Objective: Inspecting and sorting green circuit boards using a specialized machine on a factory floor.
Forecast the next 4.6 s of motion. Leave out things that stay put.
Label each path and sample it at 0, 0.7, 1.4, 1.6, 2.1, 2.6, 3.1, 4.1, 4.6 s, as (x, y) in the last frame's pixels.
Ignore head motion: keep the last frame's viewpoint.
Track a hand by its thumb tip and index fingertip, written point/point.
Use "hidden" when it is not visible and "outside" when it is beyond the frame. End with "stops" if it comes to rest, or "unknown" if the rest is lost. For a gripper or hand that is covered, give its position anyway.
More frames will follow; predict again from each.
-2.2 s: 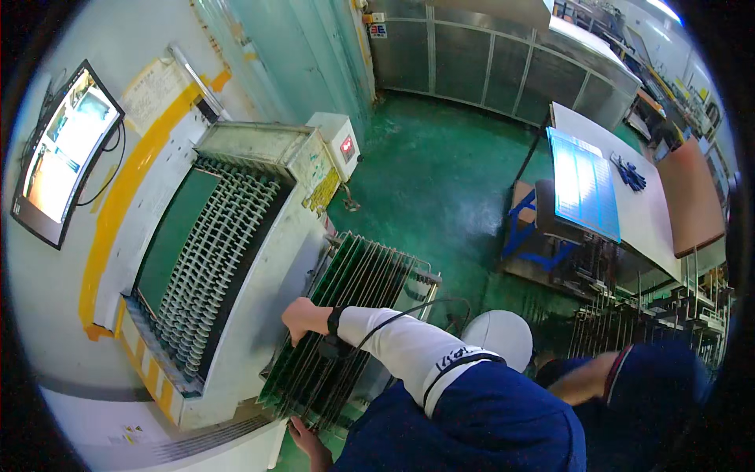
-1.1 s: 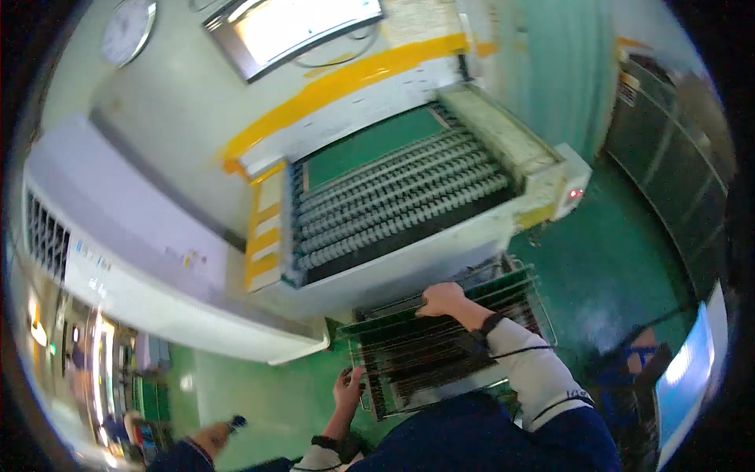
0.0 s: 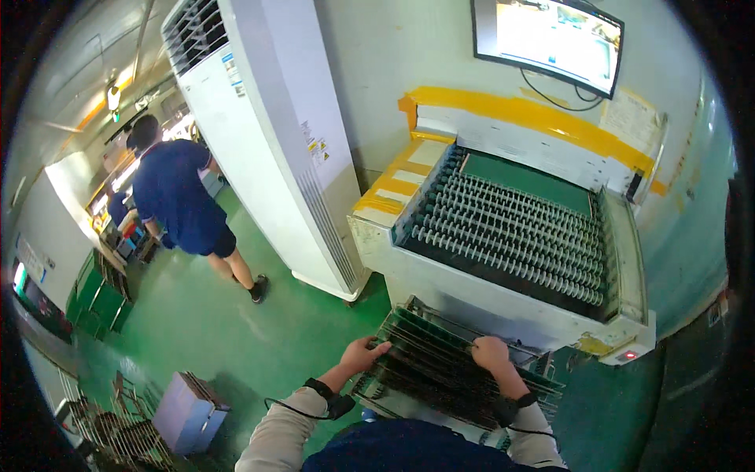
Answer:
green circuit board: (472, 350) (541, 216) (515, 241) (507, 237) (515, 230) (519, 225) (512, 223) (513, 214) (513, 214)
left hand: (389, 347)/(373, 340) (389, 345)/(373, 340) (383, 350)/(369, 344) (383, 350)/(370, 345) (380, 350)/(367, 343) (379, 348)/(368, 343) (385, 348)/(372, 344) (401, 340)/(390, 339) (405, 346)/(398, 338)
right hand: (466, 348)/(476, 351) (604, 270)/(601, 273) (531, 291)/(521, 295) (512, 298)/(498, 308) (491, 282)/(503, 260) (496, 272)/(509, 252) (497, 269)/(507, 248) (470, 343)/(479, 339) (476, 341)/(492, 336)

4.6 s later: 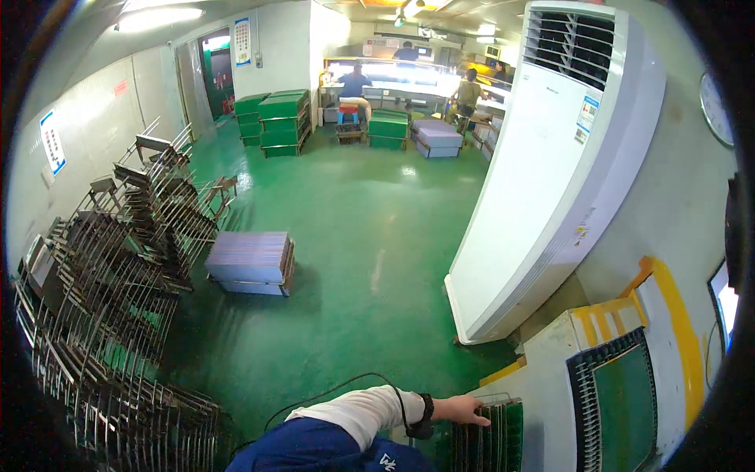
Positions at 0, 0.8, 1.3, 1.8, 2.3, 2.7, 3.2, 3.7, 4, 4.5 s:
green circuit board: (514, 439) (512, 441) (520, 455) (519, 462) (519, 468) (521, 463) (520, 461) (519, 462) (512, 470) outside
left hand: (489, 424)/(484, 411) (487, 420)/(480, 407) (503, 419)/(485, 406) (500, 418)/(503, 399) (503, 441)/(521, 426) (507, 451)/(516, 434) (507, 447)/(512, 431) (505, 447)/(511, 431) (502, 450)/(500, 438) (501, 443)/(511, 426)

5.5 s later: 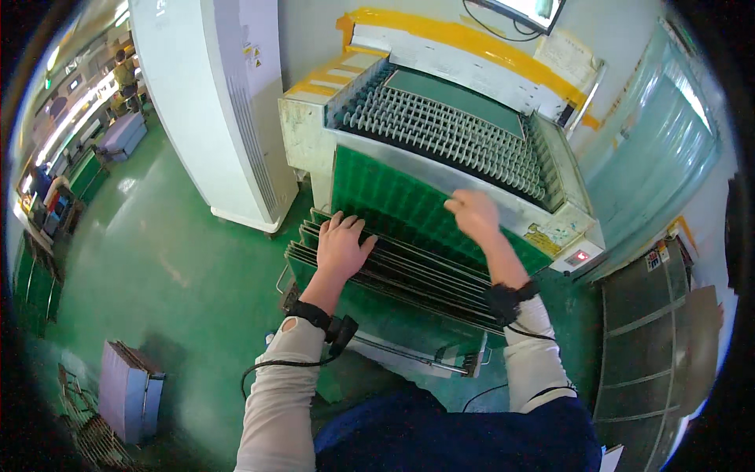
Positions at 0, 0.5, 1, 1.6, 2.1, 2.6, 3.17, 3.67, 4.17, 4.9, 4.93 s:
green circuit board: (431, 215) (513, 65) (453, 138) (453, 139) (456, 127) stops
green circuit board: hidden hidden hidden hidden hidden hidden hidden hidden (430, 240) (411, 234) (411, 235)
left hand: (373, 238)/(361, 220) (373, 241)/(361, 222) (375, 239)/(363, 221) (373, 239)/(362, 221) (347, 213)/(347, 208) (301, 207)/(317, 203) (275, 212)/(288, 203) (291, 219)/(313, 207) (300, 212)/(326, 203) (350, 218)/(348, 217) (353, 221)/(350, 219)
right hand: (446, 204)/(455, 206) (599, 27)/(602, 29) (470, 167)/(465, 157) (456, 179)/(456, 165) (387, 230)/(384, 199) (314, 343)/(282, 337) (317, 353)/(289, 360) (376, 281)/(365, 255) (418, 242)/(425, 243) (424, 240)/(435, 236) (424, 241)/(435, 236)

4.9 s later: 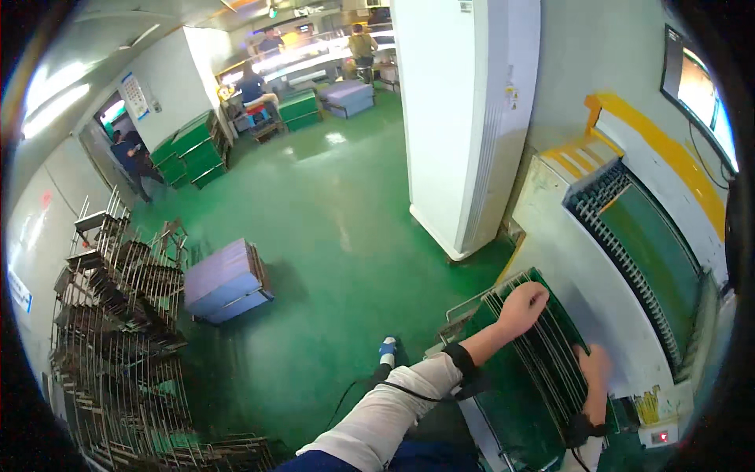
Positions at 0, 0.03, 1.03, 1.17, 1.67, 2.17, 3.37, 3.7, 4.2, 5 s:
left hand: (546, 296)/(544, 294) (546, 299)/(544, 296) (529, 290)/(530, 294) (528, 289)/(529, 293) (525, 287)/(528, 292) (526, 290)/(527, 293) (569, 442)/(594, 437) (566, 435)/(588, 432) (555, 418)/(596, 390) (538, 310)/(536, 300)
right hand: (578, 348)/(587, 349) (578, 348)/(587, 349) (570, 347)/(581, 353) (571, 346)/(581, 353) (567, 344)/(577, 352) (566, 343)/(573, 347) (611, 326)/(601, 326) (619, 308)/(608, 304) (621, 299)/(610, 295) (574, 342)/(575, 348)

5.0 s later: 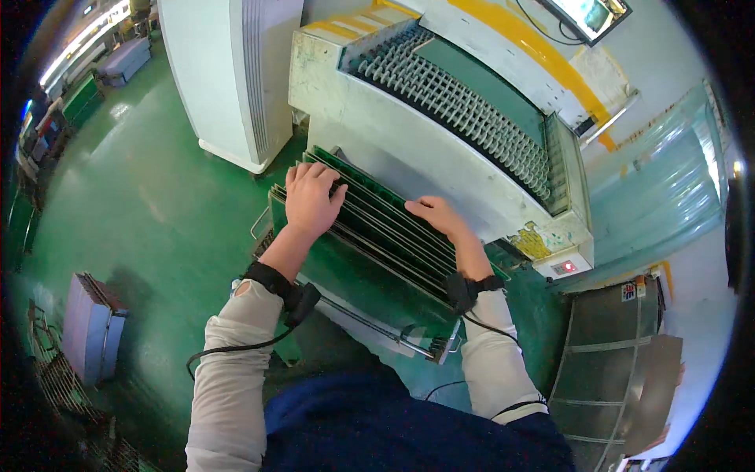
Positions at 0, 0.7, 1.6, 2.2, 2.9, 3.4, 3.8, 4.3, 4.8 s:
green circuit board: (403, 206) (428, 171) (539, 49) (481, 110) (494, 111) (484, 97) stops
right hand: (405, 206)/(410, 212) (470, 169)/(479, 163) (564, 110)/(565, 103) (455, 162)/(462, 145) (449, 156)/(462, 137) (407, 177)/(410, 183) (391, 215)/(401, 224) (410, 200)/(423, 215) (404, 198)/(413, 214)

